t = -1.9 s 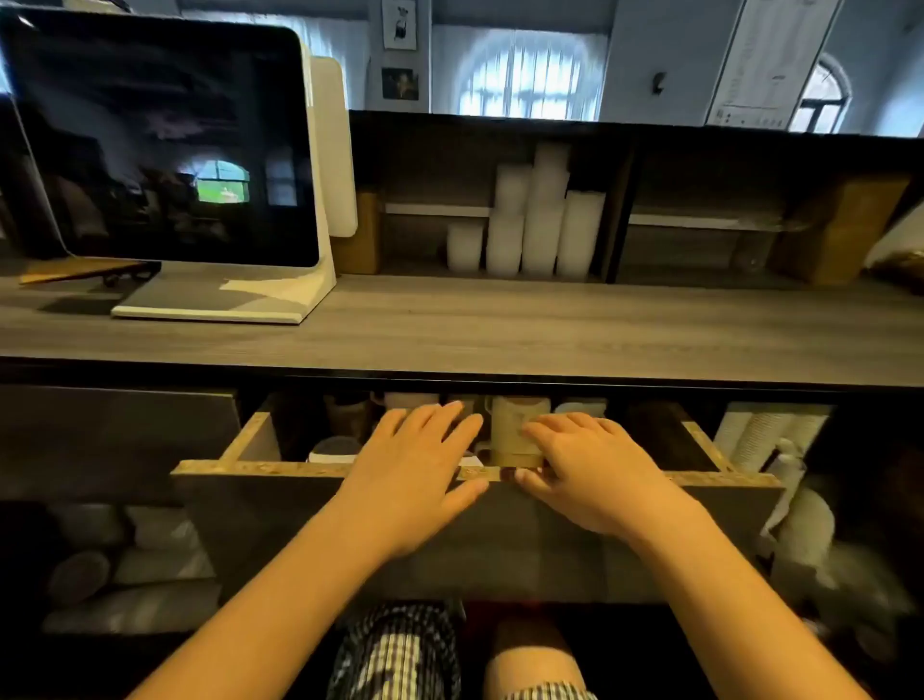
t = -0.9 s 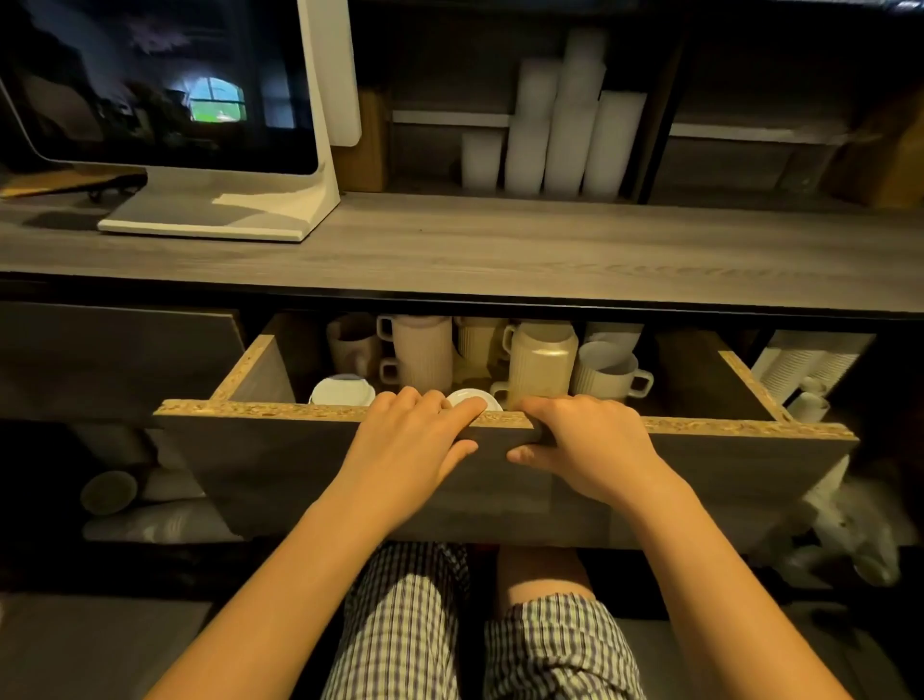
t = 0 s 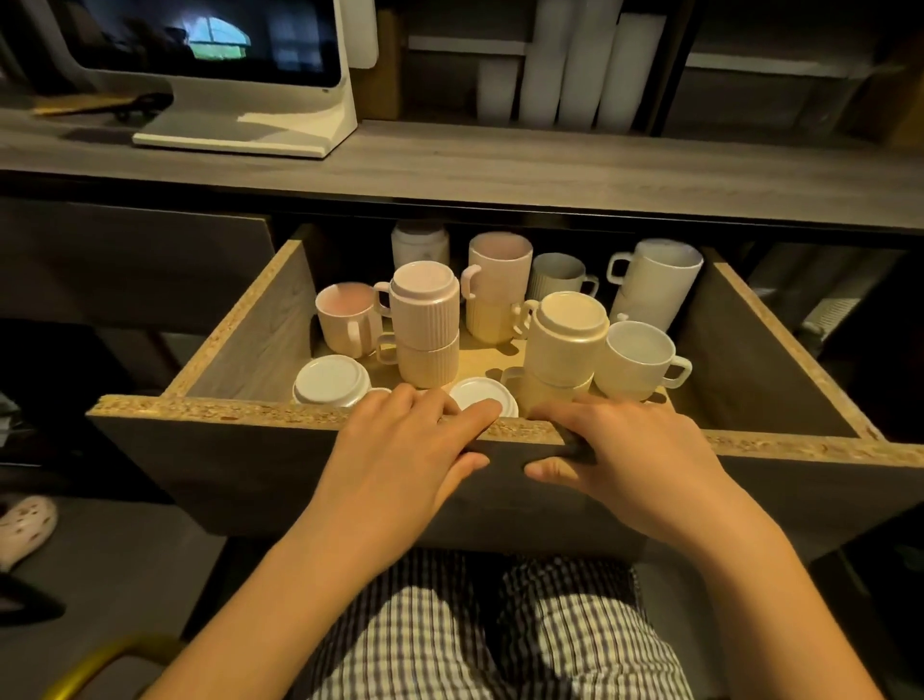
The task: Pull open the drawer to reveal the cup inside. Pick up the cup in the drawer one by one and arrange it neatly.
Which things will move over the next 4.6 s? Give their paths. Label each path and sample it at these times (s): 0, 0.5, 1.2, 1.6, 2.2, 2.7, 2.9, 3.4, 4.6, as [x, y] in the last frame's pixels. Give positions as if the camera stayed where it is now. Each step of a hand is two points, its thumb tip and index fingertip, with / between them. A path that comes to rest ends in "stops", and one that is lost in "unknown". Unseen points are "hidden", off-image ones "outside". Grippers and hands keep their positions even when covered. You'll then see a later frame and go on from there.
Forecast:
wooden drawer: [505, 419] [504, 440] [483, 438] stops
white ribbed mug: [332, 385] [332, 385] [332, 385] [326, 419] [360, 372] [361, 301] [340, 320] [314, 391] [303, 456]
white ribbed mug: [482, 398] [482, 398] [482, 398] [482, 398] [482, 398] [482, 398] [482, 398] [482, 398] [461, 429]
left hand: [477, 467]/[481, 415] [488, 499]/[493, 450] [395, 396]/[411, 361] [340, 445]/[363, 393] [362, 402]/[388, 342] [352, 353]/[372, 268] [337, 384]/[362, 269] [301, 416]/[325, 333] [397, 408]/[418, 368]
right hand: [511, 460]/[502, 392] [507, 505]/[500, 433] [445, 364]/[437, 347] [436, 393]/[427, 372] [427, 330]/[417, 329] [403, 300]/[380, 295] [364, 314]/[370, 293] [280, 409]/[302, 346] [435, 422]/[423, 386]

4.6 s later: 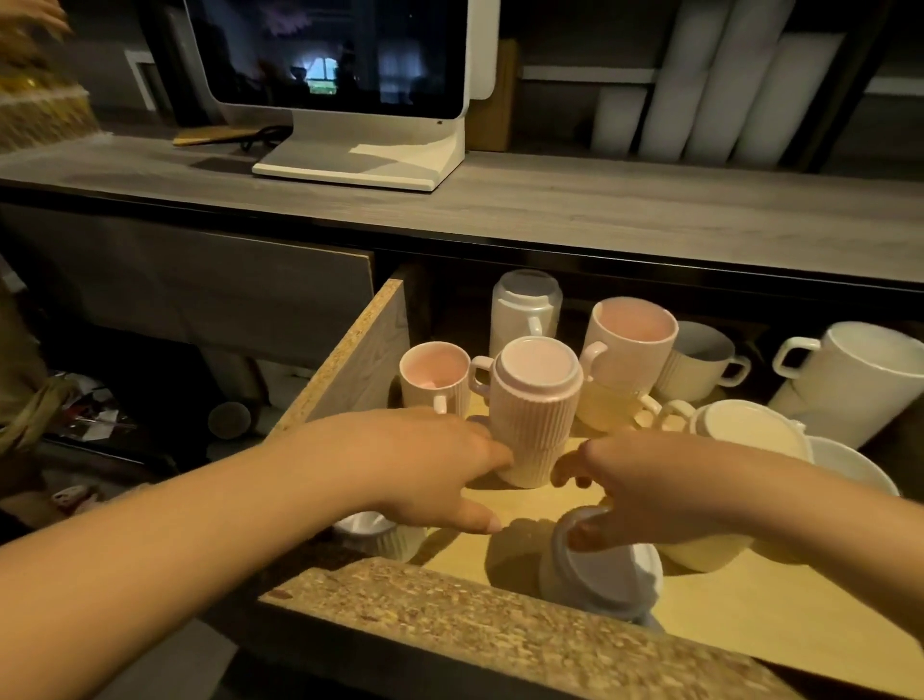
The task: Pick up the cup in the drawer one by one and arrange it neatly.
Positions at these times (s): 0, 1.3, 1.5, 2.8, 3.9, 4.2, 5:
white ribbed mug: [601, 567] [557, 453] [543, 475] [495, 535] stops
yellow ribbed mug: [746, 445] [746, 445] [746, 445] [746, 445] [755, 457] [769, 450] [782, 446]
left hand: [512, 515]/[533, 456] [576, 504]/[587, 374] [574, 523]/[586, 390] [485, 497]/[506, 448] [686, 502]/[718, 398] [680, 500]/[729, 379] [735, 477]/[743, 373]
right hand: [557, 538]/[535, 476] [575, 410]/[544, 407] [538, 426]/[524, 416] [539, 474]/[519, 441] [711, 497]/[691, 383] [723, 462]/[716, 378] [766, 387]/[719, 381]

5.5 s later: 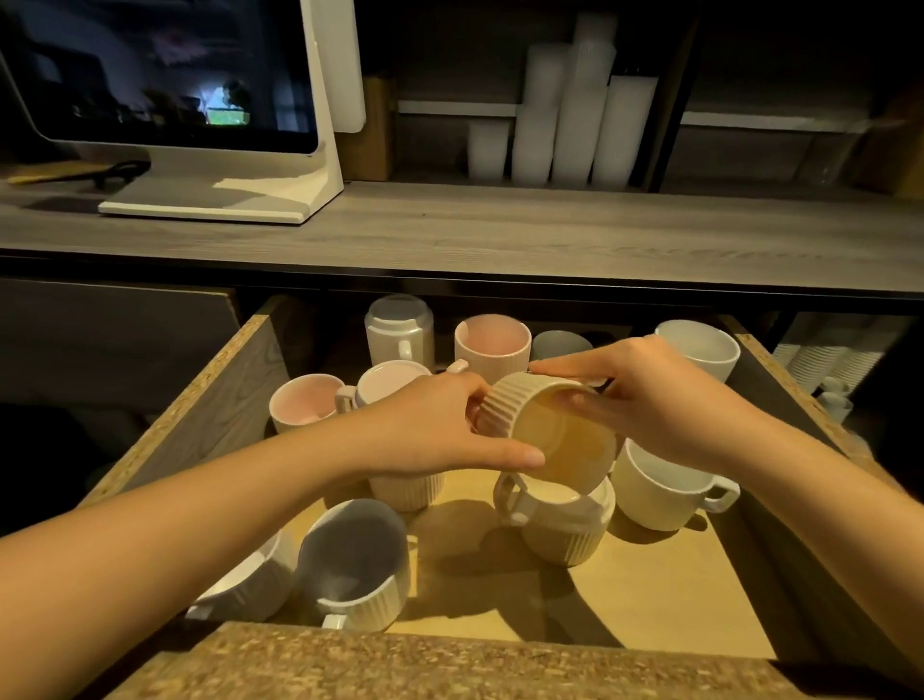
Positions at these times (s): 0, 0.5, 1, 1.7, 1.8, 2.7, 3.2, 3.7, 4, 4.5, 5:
yellow ribbed mug: [552, 430] [493, 516] [480, 572] stops
yellow ribbed mug: [563, 520] [563, 520] [563, 520] [563, 520] [563, 520] [565, 502] [556, 396] [576, 416] [594, 406] [583, 414] [601, 498]
left hand: [545, 450]/[520, 400] [388, 583]/[428, 493] [386, 595]/[429, 500] [511, 515]/[521, 465] [532, 508]/[539, 454] [546, 506]/[547, 429] [589, 420]/[546, 372] [576, 470]/[582, 350] [592, 455]/[569, 314] [568, 437]/[567, 365] [585, 519]/[586, 425]
right hand: [544, 392]/[504, 354] [462, 461]/[457, 436] [457, 511]/[446, 492] [528, 461]/[503, 441] [548, 471]/[522, 441] [551, 514]/[536, 437] [548, 447]/[548, 341] [563, 402]/[551, 370] [576, 402]/[584, 347] [629, 420]/[567, 357] [577, 503]/[568, 439]

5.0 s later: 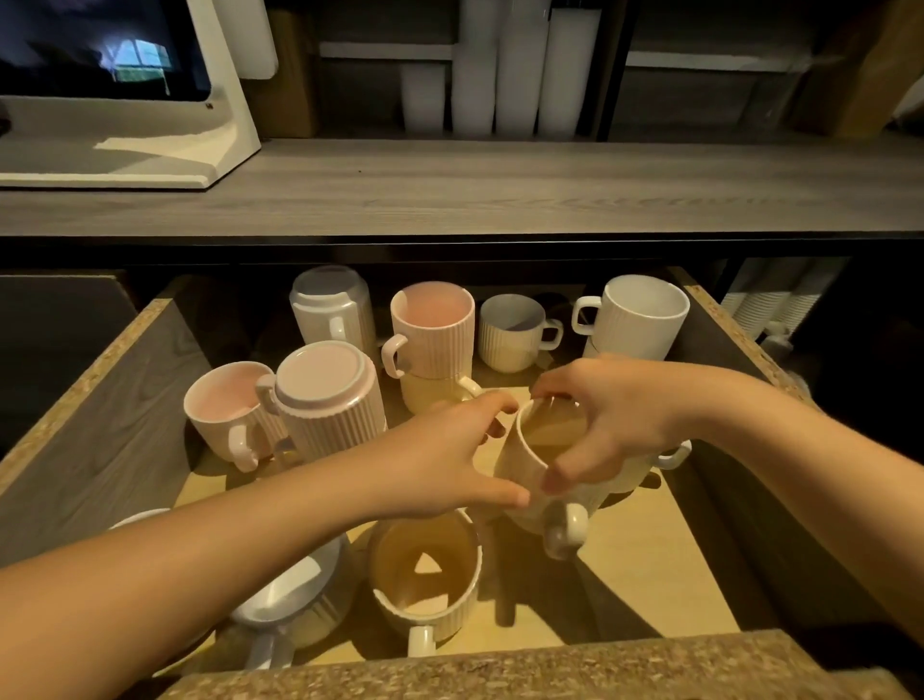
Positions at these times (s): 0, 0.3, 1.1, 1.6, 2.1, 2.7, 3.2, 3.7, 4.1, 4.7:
yellow ribbed mug: [556, 469] [548, 541] [561, 565] [566, 558] stops
white ribbed mug: [631, 465] [631, 465] [631, 465] [627, 436] [649, 446] [652, 455] [688, 531] [705, 556] [701, 543] [701, 543]
left hand: [538, 496]/[536, 395] [487, 585]/[487, 504] [492, 584]/[491, 504] [583, 451]/[574, 395] [618, 471]/[607, 402] [620, 491]/[612, 451] [651, 584]/[600, 512] [650, 576]/[601, 502] [575, 481]/[566, 423] [337, 418]/[352, 322]
right hand: [528, 482]/[519, 412] [523, 564]/[506, 478] [528, 536]/[502, 472] [609, 458]/[563, 387] [596, 448]/[600, 404] [628, 475]/[605, 403] [659, 551]/[642, 465] [669, 581]/[652, 480] [566, 451]/[567, 411] [364, 402]/[348, 342]

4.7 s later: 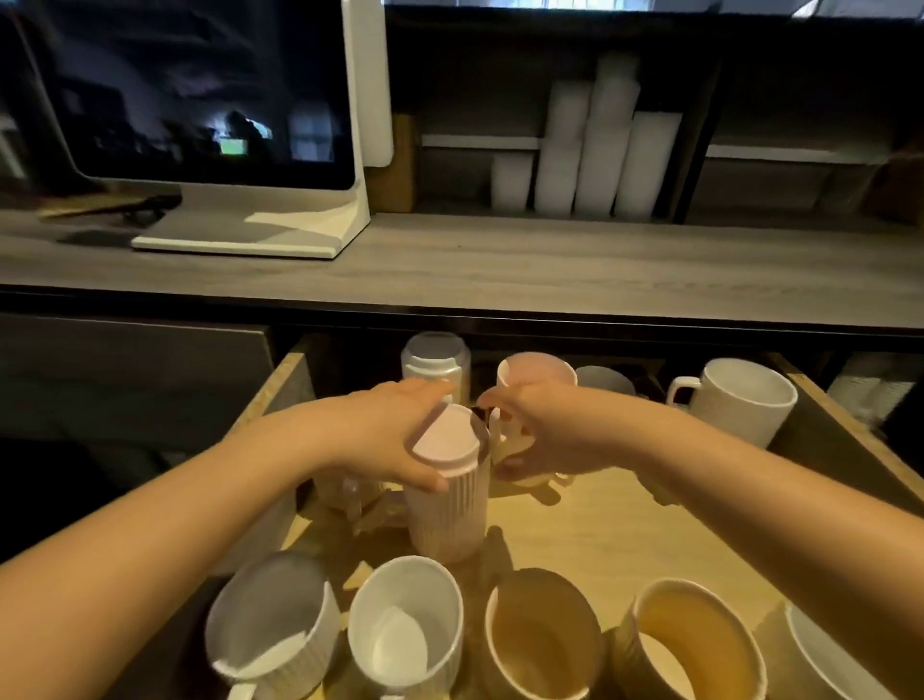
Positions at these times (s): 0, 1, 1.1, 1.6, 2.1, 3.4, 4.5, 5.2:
pink ribbed mug: [448, 455] [498, 459] [526, 466] [643, 478] [777, 509] [774, 515] [803, 517] [789, 510]
left hand: [459, 479]/[469, 388] [487, 499]/[503, 393] [514, 529]/[523, 398] [637, 513]/[607, 418] [745, 513]/[726, 444] [744, 533]/[723, 475] [755, 529]/[740, 477] [571, 442]/[570, 381]
right hand: [482, 466]/[463, 406] [488, 471]/[487, 398] [503, 461]/[506, 410] [643, 476]/[609, 400] [731, 452]/[712, 444] [739, 534]/[715, 477] [738, 526]/[728, 464] [589, 427]/[593, 387]

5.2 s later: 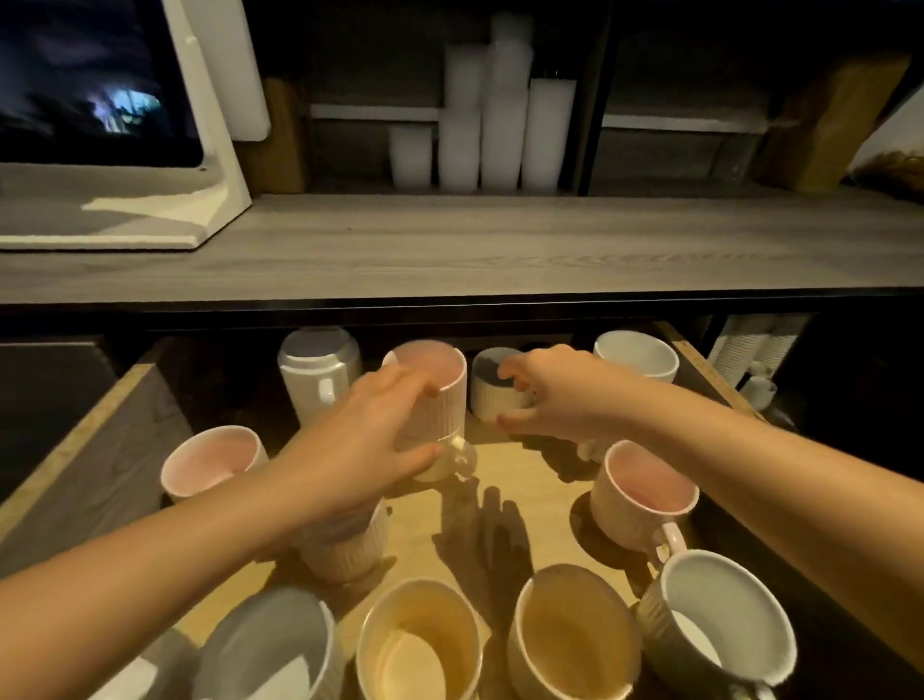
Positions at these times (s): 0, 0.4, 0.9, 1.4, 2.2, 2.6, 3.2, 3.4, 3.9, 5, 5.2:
pink ribbed mug: [429, 384] [419, 379] [476, 391] [533, 474] [538, 503] [532, 512] stops
yellow ribbed mug: [436, 458] [436, 458] [436, 458] [436, 458] [436, 458] [436, 458] [426, 445] [428, 460] [413, 510] [399, 521] [399, 521]
pink ribbed mug: [342, 540] [342, 540] [342, 540] [342, 540] [342, 540] [342, 540] [325, 531] [318, 532] [309, 529] [325, 406] [348, 397]
left hand: [451, 436]/[449, 371] [412, 420]/[404, 359] [447, 428]/[442, 357] [510, 496]/[518, 429] [504, 530]/[514, 461] [410, 493]/[414, 435] [347, 541]/[373, 462] [348, 536]/[360, 472] [340, 533]/[345, 476] [326, 414]/[361, 355] [354, 404]/[365, 311]
right hand: [475, 416]/[484, 372] [389, 411]/[435, 337] [453, 414]/[477, 338] [538, 505]/[500, 413] [552, 525]/[500, 450] [470, 459]/[434, 400] [407, 450]/[398, 394] [393, 463]/[408, 401] [366, 516]/[390, 441] [360, 459]/[361, 341] [375, 401]/[396, 337]

